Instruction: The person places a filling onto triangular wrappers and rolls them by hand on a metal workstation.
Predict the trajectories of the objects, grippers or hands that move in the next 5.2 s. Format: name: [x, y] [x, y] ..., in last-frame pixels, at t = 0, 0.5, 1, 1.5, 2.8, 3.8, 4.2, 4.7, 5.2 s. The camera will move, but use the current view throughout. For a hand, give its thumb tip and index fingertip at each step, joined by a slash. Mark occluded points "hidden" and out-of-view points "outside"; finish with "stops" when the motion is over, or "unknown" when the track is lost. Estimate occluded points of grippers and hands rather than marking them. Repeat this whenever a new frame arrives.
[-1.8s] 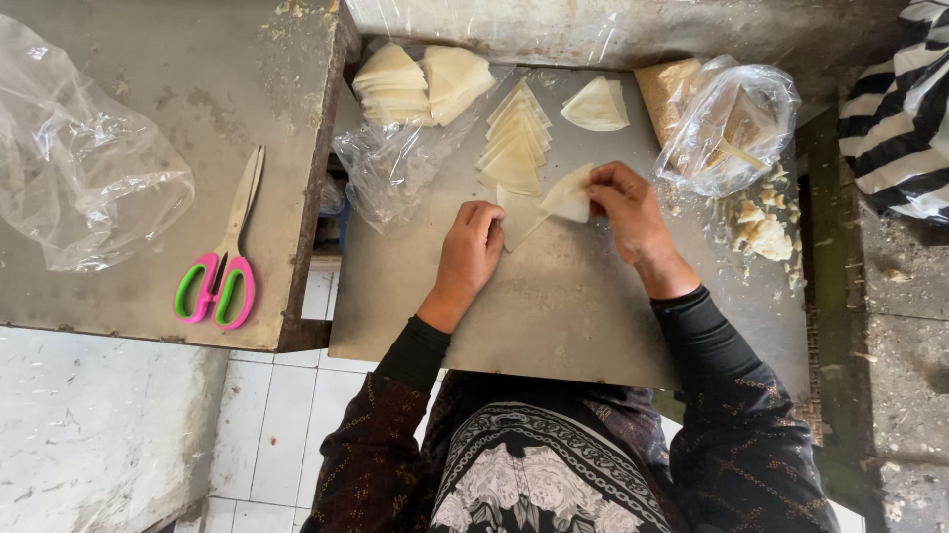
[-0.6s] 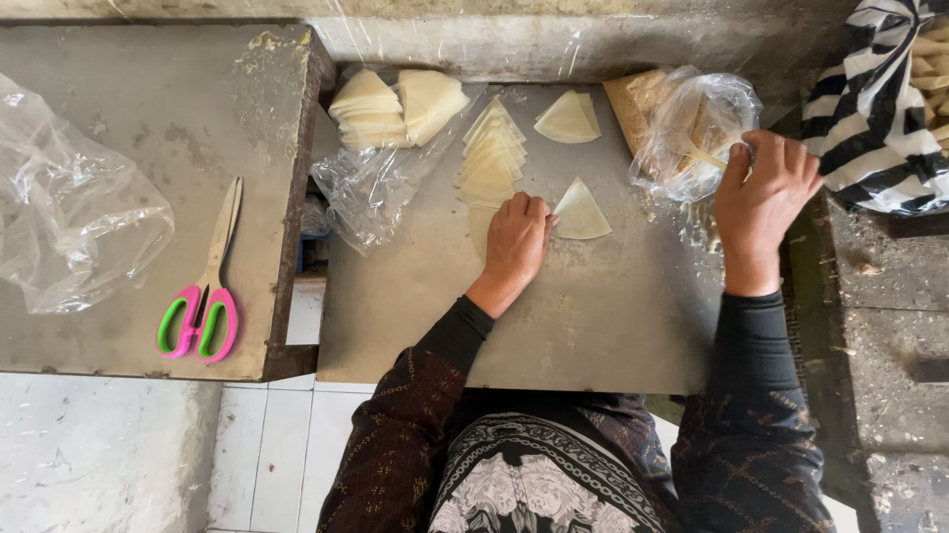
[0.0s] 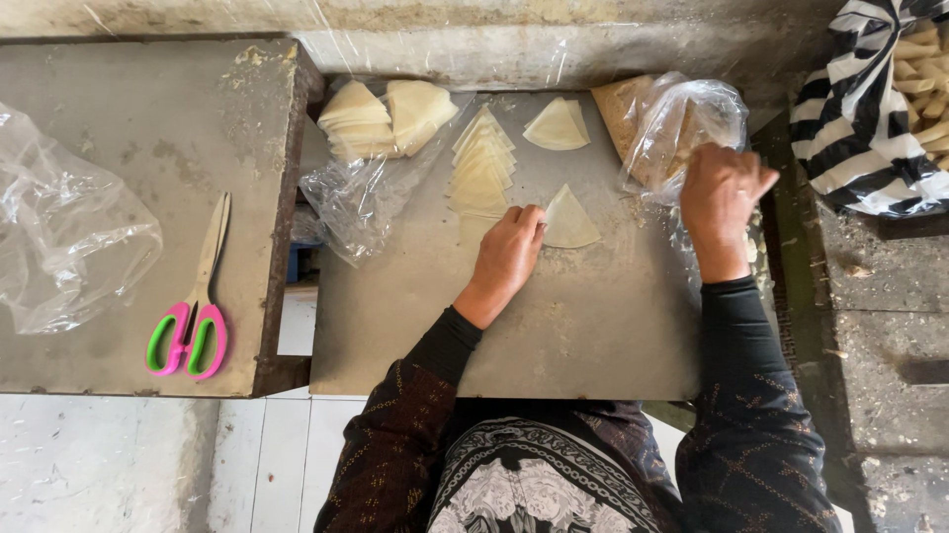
small cream plastic spoon: [708, 155] [714, 159] [614, 213] [578, 224] [705, 159] stops
left hand: [542, 226]/[538, 218] [543, 225]/[537, 216] [539, 227]/[534, 216] [534, 227]/[532, 217] [545, 227]/[545, 218] [546, 235]/[546, 219] [549, 236]/[548, 229] [550, 250]/[550, 231] [551, 250]/[553, 237]
right hand: [699, 153]/[699, 165] [743, 169]/[736, 168] [644, 211]/[641, 210] [611, 236]/[600, 220] [734, 174]/[751, 156] [572, 236]/[564, 221] [565, 240]/[563, 229] [566, 239]/[561, 225] [574, 243]/[569, 236]

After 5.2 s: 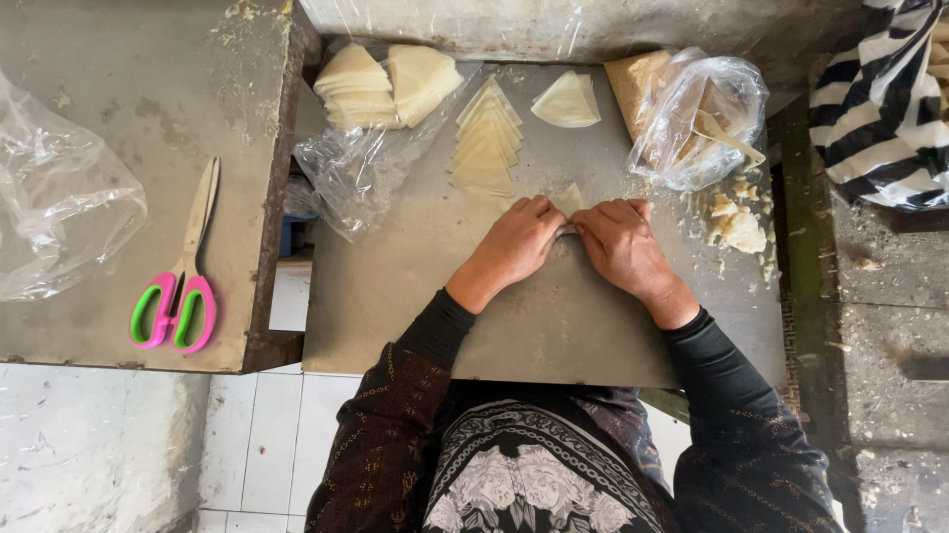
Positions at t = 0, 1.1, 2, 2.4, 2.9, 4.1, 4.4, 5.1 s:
triangular pastry wrapper: [569, 212] [564, 211] [562, 206] [561, 198] [571, 181] hidden hidden hidden
triangular pastry wrapper: [480, 218] [480, 218] [480, 218] [480, 218] [480, 218] hidden hidden [579, 215]
left hand: [557, 233]/[560, 220] [555, 223]/[554, 217] [556, 215]/[550, 207] [542, 200]/[546, 188] [543, 189]/[546, 172] [561, 196]/[576, 184] [545, 187]/[561, 174] [565, 209]/[565, 182]
right hand: [581, 227]/[577, 219] [570, 232]/[572, 222] [573, 213]/[571, 198] [592, 222]/[581, 188] [611, 189]/[585, 148] outside [555, 239]/[582, 199] [596, 216]/[591, 201]

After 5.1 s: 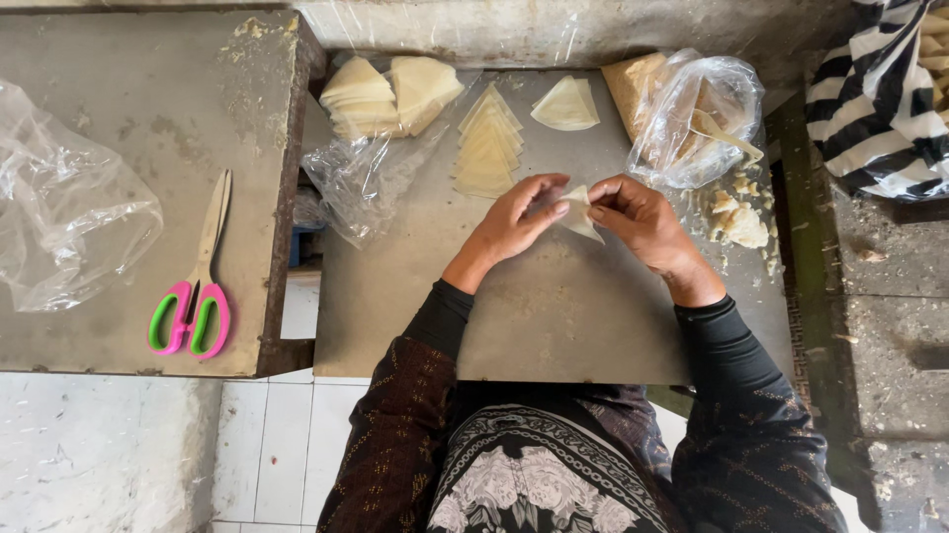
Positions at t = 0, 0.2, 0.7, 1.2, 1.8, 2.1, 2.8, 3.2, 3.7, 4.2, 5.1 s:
small cream plastic spoon: [727, 138] [727, 138] [715, 134] [730, 137] [727, 130] [732, 132] [717, 95] [716, 104] [714, 115] [725, 129] [596, 215]
left hand: [564, 207]/[564, 181] [567, 212]/[567, 188] [560, 212]/[555, 200] [560, 205]/[553, 202] [554, 212]/[549, 201] [554, 210]/[551, 198] [556, 214]/[552, 198] [557, 213]/[553, 199] [555, 213]/[550, 200] [555, 216]/[547, 202] [542, 218]/[540, 209]
right hand: [595, 213]/[589, 199] [595, 206]/[592, 191] [729, 144]/[726, 139] [616, 200]/[590, 184] [736, 146]/[749, 139] [736, 154]/[749, 139] [715, 117]/[706, 111] [708, 104]/[692, 117] [744, 123]/[727, 121] [762, 135]/[751, 126] [637, 209]/[626, 203]

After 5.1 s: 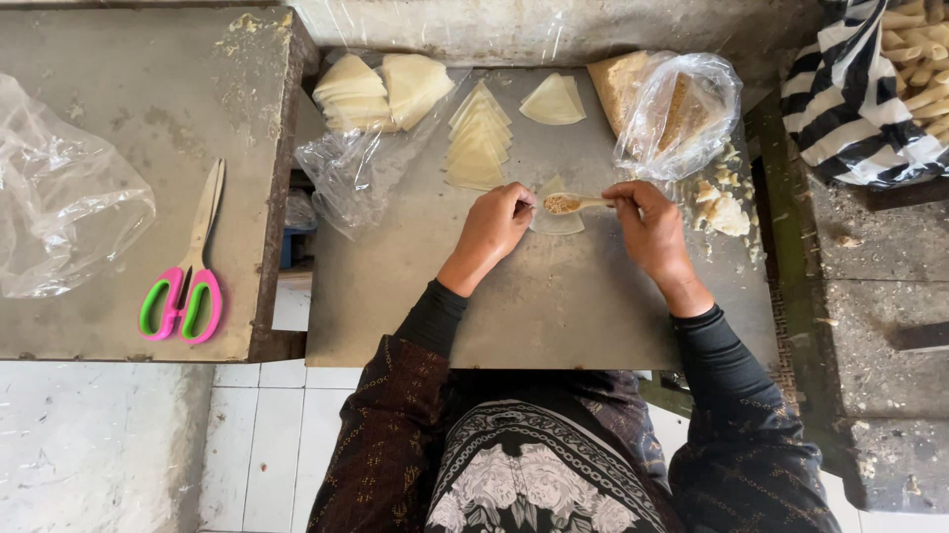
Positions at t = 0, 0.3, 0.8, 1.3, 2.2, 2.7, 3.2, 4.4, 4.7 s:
small cream plastic spoon: [581, 204] [570, 208] [571, 208] [681, 161] [685, 131] stops
right hand: [620, 199]/[610, 193] [614, 220]/[598, 211] [607, 230]/[600, 217] [725, 180]/[714, 183] [582, 227]/[575, 215] [559, 222]/[555, 211] stops

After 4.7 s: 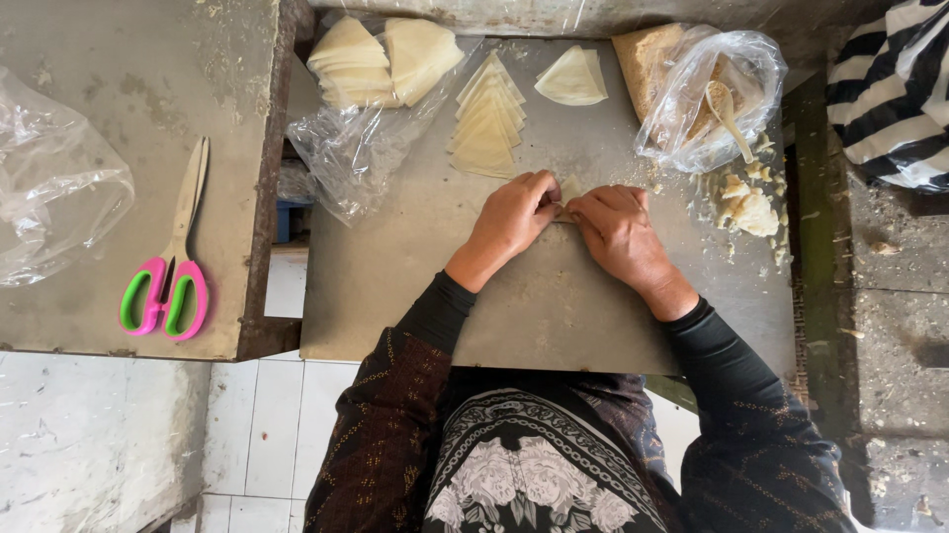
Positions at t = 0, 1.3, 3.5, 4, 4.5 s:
triangular pastry wrapper: [575, 77] [575, 77] [575, 77] [571, 69] [570, 99]
triangular pastry wrapper: [568, 78] [568, 78] [568, 78] [562, 74] [566, 102]
left hand: [559, 209]/[552, 196] [558, 197]/[552, 193] [551, 183]/[556, 165] [548, 179]/[552, 162] [542, 170]/[545, 154]
right hand: [576, 221]/[573, 209] [571, 205]/[573, 195] [894, 44]/[912, 38] [581, 100]/[578, 94] [585, 116]/[582, 111]

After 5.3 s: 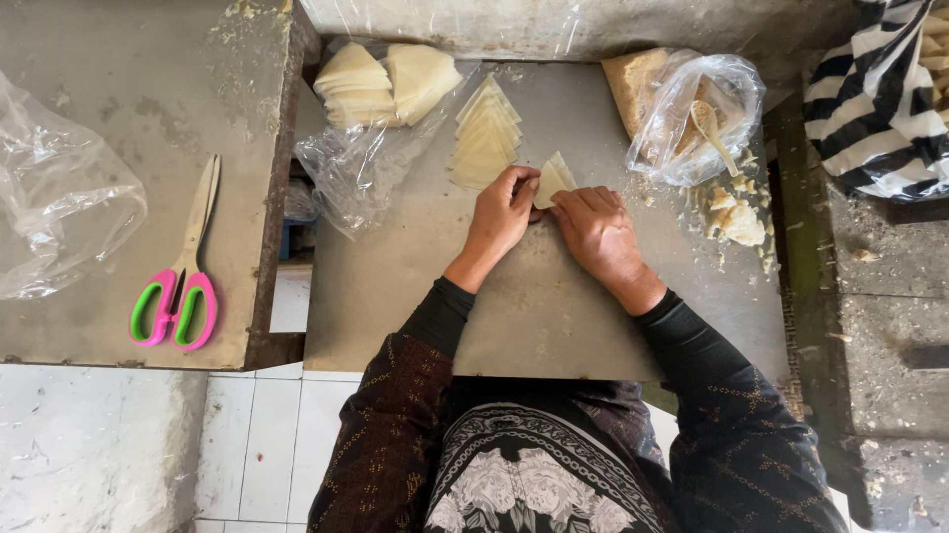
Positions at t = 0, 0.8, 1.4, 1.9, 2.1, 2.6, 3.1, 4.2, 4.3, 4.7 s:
small cream plastic spoon: [715, 138] [715, 138] [715, 138] [714, 130] [711, 139] [706, 134] [722, 141] [571, 219] [569, 218] [574, 212]
triangular pastry wrapper: [556, 182] [621, 171] [558, 205] [559, 219] stops
left hand: [536, 181]/[541, 178] [538, 193]/[532, 181] [540, 198]/[531, 195] [542, 211]/[532, 200] [543, 215]/[530, 204] [544, 218]/[532, 202] [541, 216]/[531, 202] [528, 216]/[525, 206] stops
right hand: [556, 210]/[558, 197] [631, 163]/[630, 162] [554, 242]/[553, 224] [716, 156]/[727, 153] [724, 154]/[728, 147] [705, 151]/[699, 159] [757, 149]/[744, 142] [603, 221]/[597, 217] stops

